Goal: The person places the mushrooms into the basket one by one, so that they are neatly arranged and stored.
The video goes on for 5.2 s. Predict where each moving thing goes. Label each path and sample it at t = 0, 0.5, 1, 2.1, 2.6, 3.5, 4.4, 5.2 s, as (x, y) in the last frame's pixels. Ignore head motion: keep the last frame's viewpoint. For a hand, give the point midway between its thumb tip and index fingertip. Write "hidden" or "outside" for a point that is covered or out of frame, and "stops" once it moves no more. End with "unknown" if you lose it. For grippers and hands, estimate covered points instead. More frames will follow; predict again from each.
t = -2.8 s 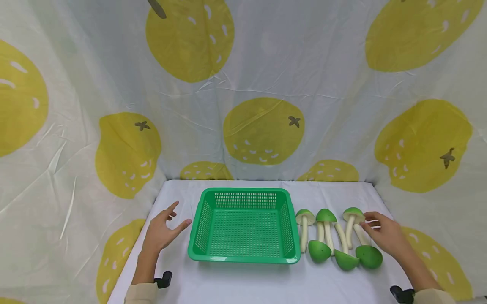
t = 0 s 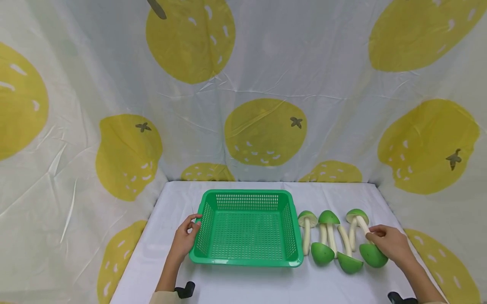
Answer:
green-capped mushroom with white stem: (371, 247) (350, 235) (332, 226) (292, 217) (275, 216) (253, 220) (237, 228) (224, 235)
right hand: (375, 233) (356, 221) (337, 212) (297, 203) (279, 203) (257, 209) (241, 218) (228, 224)

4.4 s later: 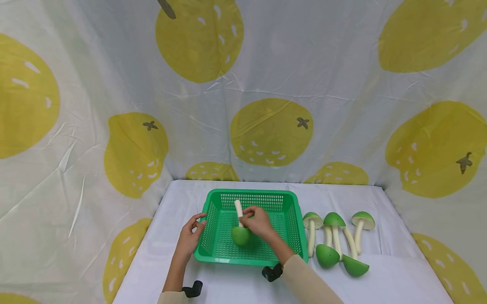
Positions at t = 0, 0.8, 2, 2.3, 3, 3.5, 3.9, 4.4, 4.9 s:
green-capped mushroom with white stem: (240, 228) (227, 234) (224, 237) stops
right hand: (245, 218) (232, 224) (229, 228) (229, 229) (231, 226) (235, 224) (243, 223) (254, 221) (266, 217)

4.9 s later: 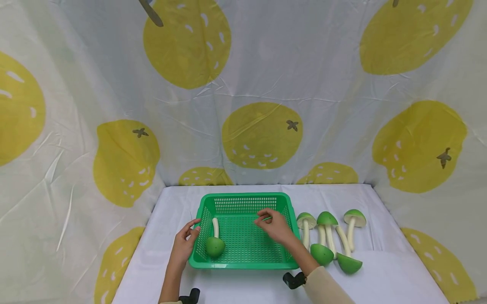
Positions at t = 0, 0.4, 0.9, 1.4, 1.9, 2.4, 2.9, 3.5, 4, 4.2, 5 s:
right hand: (260, 219) (271, 215) (289, 210) (311, 207) (328, 210) (342, 213) (354, 217) (360, 224) (361, 230) (360, 232) (358, 234)

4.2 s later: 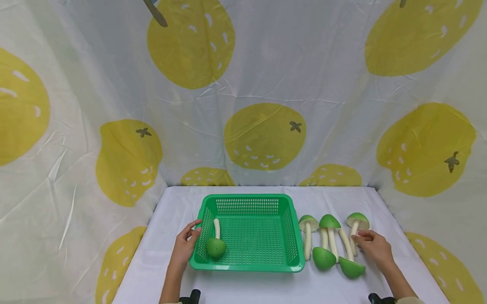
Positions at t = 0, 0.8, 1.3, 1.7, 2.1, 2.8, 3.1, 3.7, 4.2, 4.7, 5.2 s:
green-capped mushroom with white stem: (355, 226) (355, 226) (358, 223) (359, 218) (355, 214) (341, 203) (330, 200) (311, 197) (298, 196) (284, 197) (275, 199)
right hand: (364, 236) (361, 237) (365, 235) (365, 231) (361, 226) (346, 216) (336, 212) (317, 208) (304, 208) (290, 210) (281, 211)

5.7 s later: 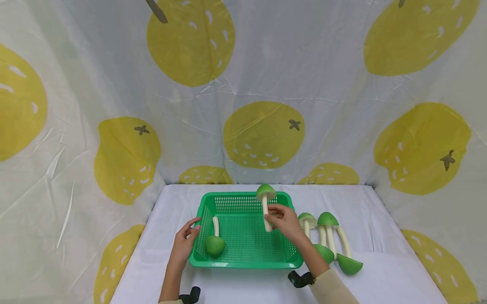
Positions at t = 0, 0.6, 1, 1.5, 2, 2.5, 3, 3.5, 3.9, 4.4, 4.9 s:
green-capped mushroom with white stem: (266, 199) (254, 205) (246, 209) (239, 210) (233, 214) (228, 218) (225, 222) stops
right hand: (271, 212) (258, 217) (251, 220) (243, 223) (238, 227) (233, 230) (231, 233) (231, 236) (231, 238) (233, 236) (240, 231)

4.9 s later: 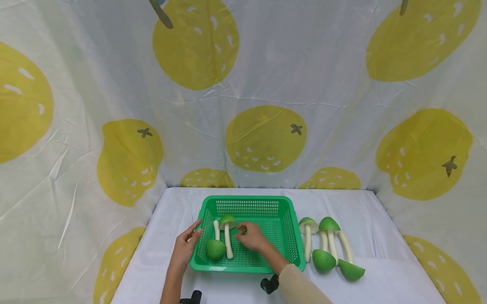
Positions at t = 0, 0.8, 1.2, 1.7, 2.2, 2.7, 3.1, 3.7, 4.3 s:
right hand: (241, 234) (257, 227) (263, 225) (271, 222) (282, 220) (297, 218) (307, 220) (325, 225) (341, 234)

